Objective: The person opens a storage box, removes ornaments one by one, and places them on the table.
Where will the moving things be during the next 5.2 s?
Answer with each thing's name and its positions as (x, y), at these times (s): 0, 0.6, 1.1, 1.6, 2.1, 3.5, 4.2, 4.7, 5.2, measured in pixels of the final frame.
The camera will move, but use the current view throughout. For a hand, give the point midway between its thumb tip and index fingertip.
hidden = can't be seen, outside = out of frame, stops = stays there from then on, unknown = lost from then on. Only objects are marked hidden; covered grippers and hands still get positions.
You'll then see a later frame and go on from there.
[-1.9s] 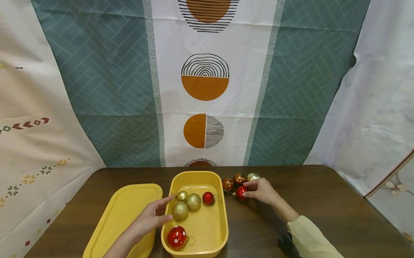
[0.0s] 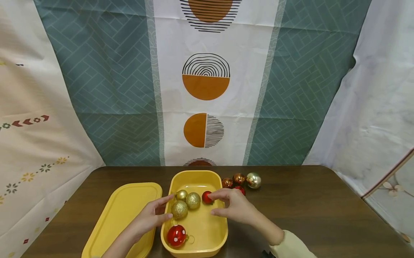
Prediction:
red polka-dot ball ornament: (177, 236) (177, 236) (176, 237) (176, 237) (183, 232) (244, 190) (255, 191) stops
right hand: (207, 205) (179, 228) (172, 236) (172, 236) (180, 231) (244, 187) (253, 189) (251, 193) (252, 193)

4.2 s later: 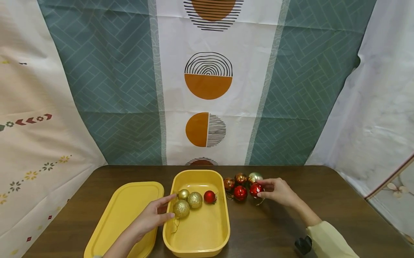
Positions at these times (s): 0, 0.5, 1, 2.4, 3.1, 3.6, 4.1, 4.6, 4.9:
right hand: (255, 189) (253, 193) (254, 193) (239, 192) (206, 196) (193, 196) stops

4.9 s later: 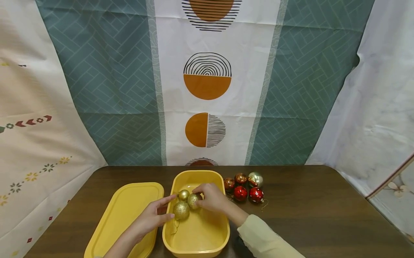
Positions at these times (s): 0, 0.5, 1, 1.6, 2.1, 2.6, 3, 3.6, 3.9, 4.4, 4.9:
gold glitter ball ornament: (195, 201) (198, 199) (216, 194) (242, 198) (246, 207) stops
right hand: (191, 199) (196, 197) (214, 192) (242, 196) (244, 205) (244, 205) (245, 204) (242, 199) (226, 202) (197, 215) (179, 223)

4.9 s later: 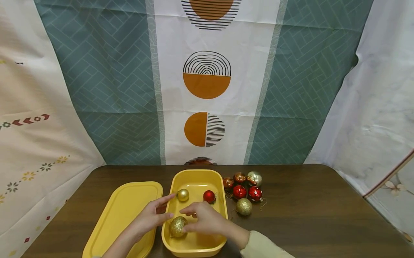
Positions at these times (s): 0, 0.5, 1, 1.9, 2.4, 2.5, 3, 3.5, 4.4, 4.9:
gold glitter ball ornament: (179, 227) (178, 228) (180, 224) (213, 204) (241, 196) (247, 196) (260, 203) (260, 208) stops
right hand: (178, 222) (176, 226) (178, 222) (213, 203) (242, 195) (247, 195) (260, 201) (259, 206) (258, 208) (259, 202)

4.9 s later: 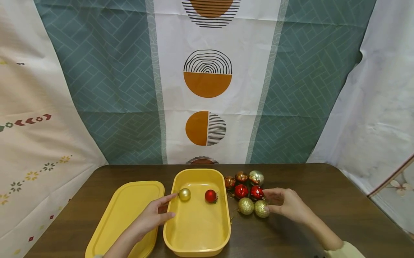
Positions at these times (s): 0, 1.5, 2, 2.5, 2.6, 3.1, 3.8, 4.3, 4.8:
small matte red ball ornament: (211, 196) (211, 196) (209, 195) (208, 196) (207, 196) (208, 197) (239, 208) (247, 223) (247, 226)
right hand: (261, 201) (207, 191) (206, 195) (207, 197) (206, 198) (204, 196) (236, 208) (243, 224) (244, 227)

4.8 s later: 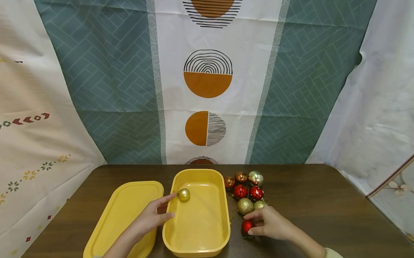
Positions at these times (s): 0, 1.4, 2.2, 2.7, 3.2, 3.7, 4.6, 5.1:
small smooth gold ball ornament: (184, 194) (184, 194) (184, 194) (184, 194) (184, 194) (183, 197) (180, 214) (184, 223)
right hand: (244, 227) (243, 219) (208, 201) (190, 198) (185, 199) (181, 200) (178, 214) (182, 222)

